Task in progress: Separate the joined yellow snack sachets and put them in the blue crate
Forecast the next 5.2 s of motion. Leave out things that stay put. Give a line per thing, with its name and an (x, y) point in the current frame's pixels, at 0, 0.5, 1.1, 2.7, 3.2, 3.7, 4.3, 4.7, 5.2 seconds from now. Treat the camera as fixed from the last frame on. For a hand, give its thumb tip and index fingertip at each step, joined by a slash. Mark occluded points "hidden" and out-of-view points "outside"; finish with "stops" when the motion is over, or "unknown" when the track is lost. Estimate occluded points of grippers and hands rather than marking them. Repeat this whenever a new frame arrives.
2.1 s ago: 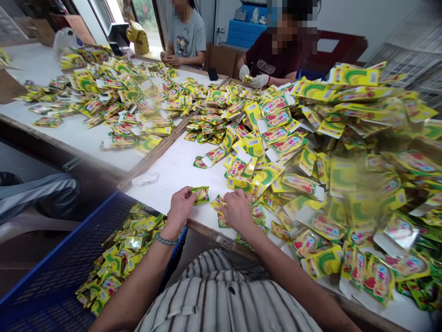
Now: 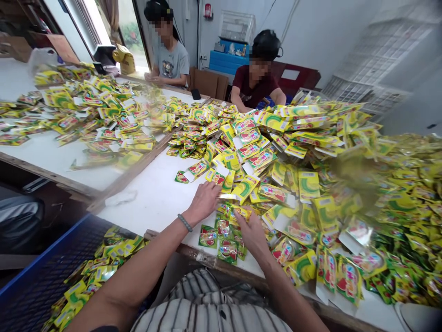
green snack sachet: (238, 218) (223, 212) (219, 214) hidden hidden hidden hidden hidden hidden
small yellow snack sachet: (242, 213) (228, 206) (222, 205) hidden hidden hidden hidden hidden hidden
yellow watermelon-print packet: (218, 178) (200, 218) (199, 223) (189, 202) hidden hidden hidden hidden hidden
small yellow snack sachet: hidden hidden hidden (232, 207) (223, 208) (215, 211) (222, 212) (222, 208) (218, 207)
green snack sachet: (182, 177) (182, 177) (182, 177) (182, 177) (182, 177) (182, 177) (183, 179) (188, 201) (211, 214)
left hand: (218, 197)/(221, 192) (198, 216)/(195, 209) (203, 218)/(199, 216) (193, 196)/(190, 194) (214, 205)/(211, 203) (216, 213)/(212, 212) (185, 179)/(181, 174) (185, 199)/(182, 192) (212, 211)/(206, 202)
right hand: (237, 210)/(236, 210) (226, 207)/(226, 206) (216, 208)/(213, 206) (226, 206)/(226, 202) (222, 213)/(227, 209) (214, 211)/(212, 210) (221, 211)/(220, 211) (219, 207)/(219, 207) (217, 207)/(220, 202)

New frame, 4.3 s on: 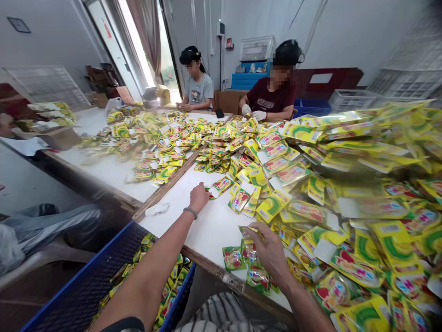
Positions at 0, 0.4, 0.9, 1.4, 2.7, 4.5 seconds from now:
green snack sachet: (209, 193) (214, 216) (238, 231) (246, 231) (251, 236) hidden
yellow watermelon-print packet: (221, 185) (221, 185) (221, 185) (223, 207) (236, 243) hidden
left hand: (211, 193)/(207, 188) (212, 213)/(208, 206) (239, 228)/(232, 217) (215, 208)/(221, 198) (235, 235)/(229, 231) unknown
right hand: (249, 229)/(247, 229) (245, 224)/(246, 225) (244, 224)/(246, 219) (248, 226)/(249, 225) (247, 227)/(247, 225) (286, 239)/(278, 232)

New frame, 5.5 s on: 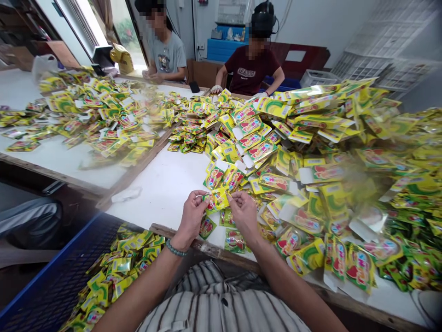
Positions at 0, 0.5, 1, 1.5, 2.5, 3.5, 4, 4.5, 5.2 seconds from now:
small yellow snack sachet: (220, 198) (219, 200) (234, 200) (234, 201) (234, 196) (225, 201) hidden hidden hidden
green snack sachet: hidden hidden (217, 211) (223, 205) (229, 204) (225, 211) (226, 213) hidden hidden
yellow watermelon-print packet: (214, 177) (214, 177) (214, 177) (214, 177) (210, 218) (210, 223) stops
left hand: (214, 199)/(206, 194) (215, 198)/(208, 194) (221, 206)/(215, 201) (221, 193)/(216, 191) (217, 207)/(215, 212) (217, 212)/(218, 204) (218, 213)/(220, 205) (217, 212)/(218, 205) (216, 209)/(216, 203)
right hand: (229, 196)/(231, 198) (227, 200)/(229, 204) (232, 197)/(234, 195) (230, 199)/(232, 196) (235, 199)/(234, 195) (228, 203)/(230, 200) (226, 206)/(227, 206) (215, 211)/(217, 214) (217, 211)/(218, 207)

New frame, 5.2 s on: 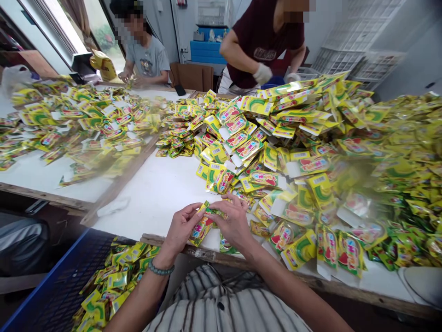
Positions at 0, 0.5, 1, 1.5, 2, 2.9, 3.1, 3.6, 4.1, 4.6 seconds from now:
yellow watermelon-print packet: hidden hidden (224, 181) (194, 207) (195, 220) (179, 213) (184, 216) (192, 224) (197, 223) (199, 218)
green snack sachet: (199, 233) (199, 233) (199, 233) (199, 233) (199, 233) (198, 229) (210, 202) (210, 210) (209, 206) (206, 204)
right hand: (208, 214)/(208, 210) (208, 214)/(205, 210) (227, 182)/(227, 169) (220, 193)/(223, 191) (215, 195)/(215, 194) (197, 231)/(203, 225) (205, 204)/(207, 204) (209, 208)/(210, 211) (208, 206)/(210, 206) (212, 203)/(209, 202)

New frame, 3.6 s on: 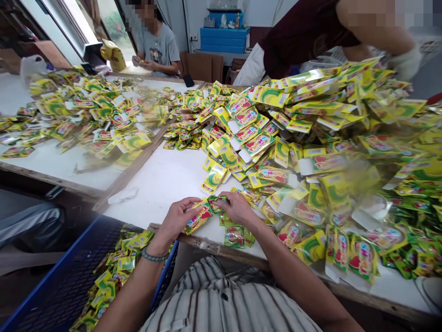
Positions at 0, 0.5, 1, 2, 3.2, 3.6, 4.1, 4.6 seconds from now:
yellow watermelon-print packet: (198, 217) (203, 216) (205, 211) hidden hidden hidden hidden hidden
yellow watermelon-print packet: hidden hidden hidden hidden (202, 203) (211, 210) (212, 210) (205, 211)
small yellow snack sachet: hidden hidden hidden hidden (232, 192) (228, 190) (225, 199) hidden
green snack sachet: hidden hidden hidden hidden (229, 219) (229, 219) (229, 219) (233, 201)
right hand: (215, 202)/(215, 205) (215, 200)/(216, 199) (219, 197)/(215, 196) (237, 186)/(239, 177) (232, 191)/(233, 191) (229, 190)/(229, 192) (224, 198)/(226, 195) (228, 201)/(231, 201)

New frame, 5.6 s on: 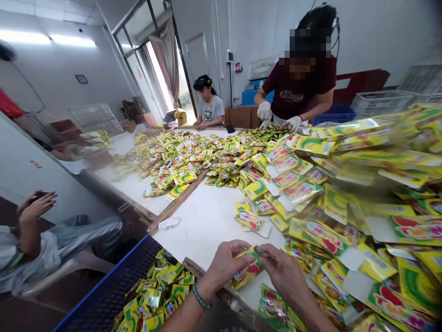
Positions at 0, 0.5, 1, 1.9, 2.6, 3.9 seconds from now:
yellow watermelon-print packet: (250, 221) (250, 221) (250, 221) (242, 255) (249, 275) (238, 263)
green snack sachet: hidden hidden (285, 264) (273, 260) (270, 261) (251, 247)
right hand: (260, 254)/(258, 252) (255, 255)/(256, 237) (293, 253)/(291, 244) (270, 263)/(276, 251) (264, 252)/(269, 257) (271, 250)/(273, 247)

